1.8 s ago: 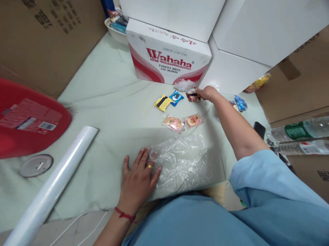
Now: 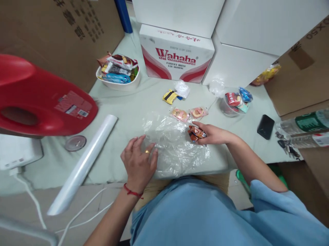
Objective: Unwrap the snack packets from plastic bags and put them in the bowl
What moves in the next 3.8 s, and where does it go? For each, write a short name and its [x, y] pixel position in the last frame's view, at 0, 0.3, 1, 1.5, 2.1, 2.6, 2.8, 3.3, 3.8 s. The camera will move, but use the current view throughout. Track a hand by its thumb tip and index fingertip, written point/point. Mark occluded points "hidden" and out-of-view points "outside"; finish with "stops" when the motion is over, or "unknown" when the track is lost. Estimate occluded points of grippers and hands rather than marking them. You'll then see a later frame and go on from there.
clear plastic wrap sheet: [175, 143] [177, 145] [174, 146] [174, 144] [173, 147] [171, 149] [171, 148] [171, 143] [165, 131]
brown snack packet: [196, 133] [199, 124] [206, 135] [203, 145] [180, 140] [174, 137] [177, 135] stops
left hand: [155, 149]/[156, 144] [152, 143]/[156, 142] [165, 117]/[166, 118] [166, 137]/[168, 130] [159, 150]/[160, 137] [153, 171]/[161, 155] [159, 185]/[168, 172] [160, 163]/[165, 162] [148, 129]/[149, 135]
right hand: [197, 142]/[190, 128] [193, 129]/[197, 127] [202, 144]/[200, 133] [206, 152]/[199, 139] [185, 142]/[178, 134] [184, 140]/[172, 128] [195, 150]/[188, 139] [195, 144]/[189, 145] [178, 119]/[174, 121]

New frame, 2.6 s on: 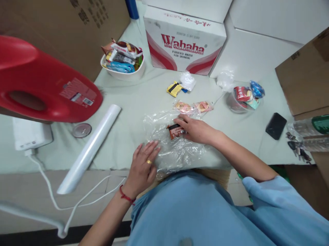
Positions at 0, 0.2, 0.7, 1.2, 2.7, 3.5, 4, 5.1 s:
clear plastic wrap sheet: [172, 142] [173, 141] [173, 136] [168, 124] [164, 123] [167, 126] [169, 128] [184, 128]
brown snack packet: [176, 131] [179, 128] [179, 128] [179, 128] [180, 129] [171, 129] [173, 127] [184, 129]
left hand: [154, 162]/[162, 148] [159, 176]/[169, 165] [161, 155]/[166, 154] [151, 121]/[151, 127] [174, 136]/[180, 126] [154, 130]/[158, 125] [163, 124]/[158, 125] [176, 137]/[181, 123]
right hand: [186, 134]/[175, 122] [197, 146]/[191, 134] [197, 139]/[191, 139] [181, 112]/[177, 115] [172, 116]/[170, 111] [175, 134]/[168, 133] [175, 134]/[168, 135] [194, 121]/[195, 123]

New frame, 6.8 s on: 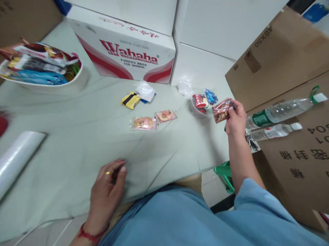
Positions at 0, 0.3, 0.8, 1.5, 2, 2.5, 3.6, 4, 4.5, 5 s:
clear plastic wrap sheet: [222, 111] [209, 101] [208, 106] hidden hidden [214, 105] hidden hidden hidden hidden
brown snack packet: [222, 111] [209, 102] [208, 106] hidden hidden [214, 105] hidden hidden hidden hidden
clear bowl of snacks: [203, 103] [203, 103] [203, 103] [203, 103] [203, 103] [204, 101] [230, 74] stops
white bowl: [45, 74] [45, 74] [45, 74] [45, 74] [45, 74] [45, 74] [45, 74] [46, 70] [111, 112] [129, 94]
pile of assorted snack packets: [42, 65] [42, 65] [42, 65] [42, 65] [42, 65] [42, 65] [42, 65] [42, 62] [109, 105] [120, 107]
left hand: [126, 168]/[127, 162] [132, 172]/[133, 167] [134, 171]/[136, 167] [133, 172]/[137, 167] [133, 172]/[136, 167] [133, 173]/[137, 167] [127, 163]/[133, 156] [75, 93]/[62, 84] [122, 128]/[122, 130] [115, 110]/[109, 113]
right hand: [225, 108]/[225, 102] [217, 100]/[216, 95] [215, 107]/[214, 105] [199, 94]/[202, 97] [201, 94]/[203, 89] [198, 112]/[198, 114] [218, 89]/[222, 83] [221, 127]/[218, 125] [218, 138]/[215, 136] [191, 116]/[187, 116]

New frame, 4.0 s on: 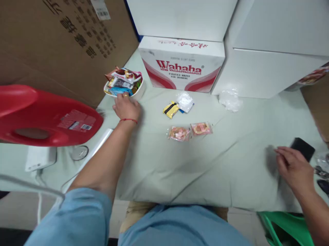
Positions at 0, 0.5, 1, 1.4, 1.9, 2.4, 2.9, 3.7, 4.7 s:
crumpled clear plastic wrap: [185, 102] [185, 102] [185, 102] [185, 102] [188, 97] [191, 93] [205, 168] [188, 174] [172, 169]
small plastic wrap wad: hidden hidden hidden hidden hidden hidden hidden [204, 161] [207, 103]
white bowl: [124, 87] [156, 120] [172, 107] [203, 162] [254, 129] stops
pile of assorted snack packets: [123, 81] [155, 114] [162, 116] [168, 117] stops
left hand: [136, 102]/[131, 96] [161, 137]/[161, 138] [158, 121]/[154, 124] [168, 159]/[172, 155] [169, 155]/[172, 170] [171, 179]/[174, 183] [195, 181]/[193, 167] [180, 180]/[177, 160] [163, 166]/[170, 167]
right hand: [278, 157]/[272, 151] [269, 172]/[263, 166] [233, 138]/[227, 135] [230, 192]/[223, 187] [251, 140]/[248, 131] [200, 93]/[198, 94] [210, 175]/[211, 173] [208, 163]/[208, 161] [183, 181]/[180, 181]

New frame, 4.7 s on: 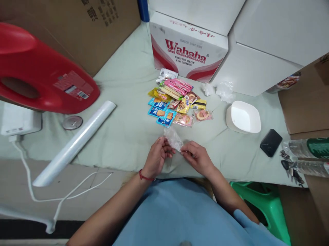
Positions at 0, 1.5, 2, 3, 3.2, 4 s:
crumpled clear plastic wrap: [174, 139] [180, 142] [186, 145] [184, 145] [191, 141] [191, 142]
left hand: [166, 136]/[169, 141] [182, 148]/[180, 150] [173, 142]/[172, 138] [147, 136]/[145, 134] [173, 149]/[170, 151] [183, 136]/[183, 138]
right hand: [181, 153]/[178, 153] [192, 141]/[193, 142] [203, 138]/[204, 141] [212, 132]/[212, 135] [209, 132]/[210, 134] [196, 145]/[199, 138]

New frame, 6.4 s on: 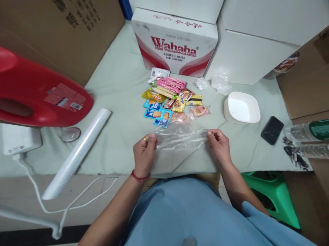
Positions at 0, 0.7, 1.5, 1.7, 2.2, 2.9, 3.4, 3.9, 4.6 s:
crumpled clear plastic wrap: [181, 141] [175, 152] [190, 151] [186, 152] [185, 151] [186, 151] [189, 150] [189, 151] [188, 155]
pink snack packet: [172, 84] [172, 84] [172, 84] [172, 84] [172, 84] [168, 84] [190, 76] [224, 124] [181, 142]
left hand: [154, 134]/[159, 144] [151, 151]/[150, 141] [171, 145]/[172, 132] [169, 146]/[171, 132] [164, 145]/[166, 131] [164, 145]/[166, 132] [164, 145]/[166, 132] [167, 149]/[166, 132] [167, 149]/[167, 133]
right hand: [208, 132]/[208, 135] [204, 135]/[203, 139] [222, 140]/[221, 140] [198, 132]/[197, 126] [191, 91]/[190, 89] [172, 98]/[174, 81] [196, 83]/[197, 72] [231, 128]/[230, 117] [185, 148]/[179, 132]

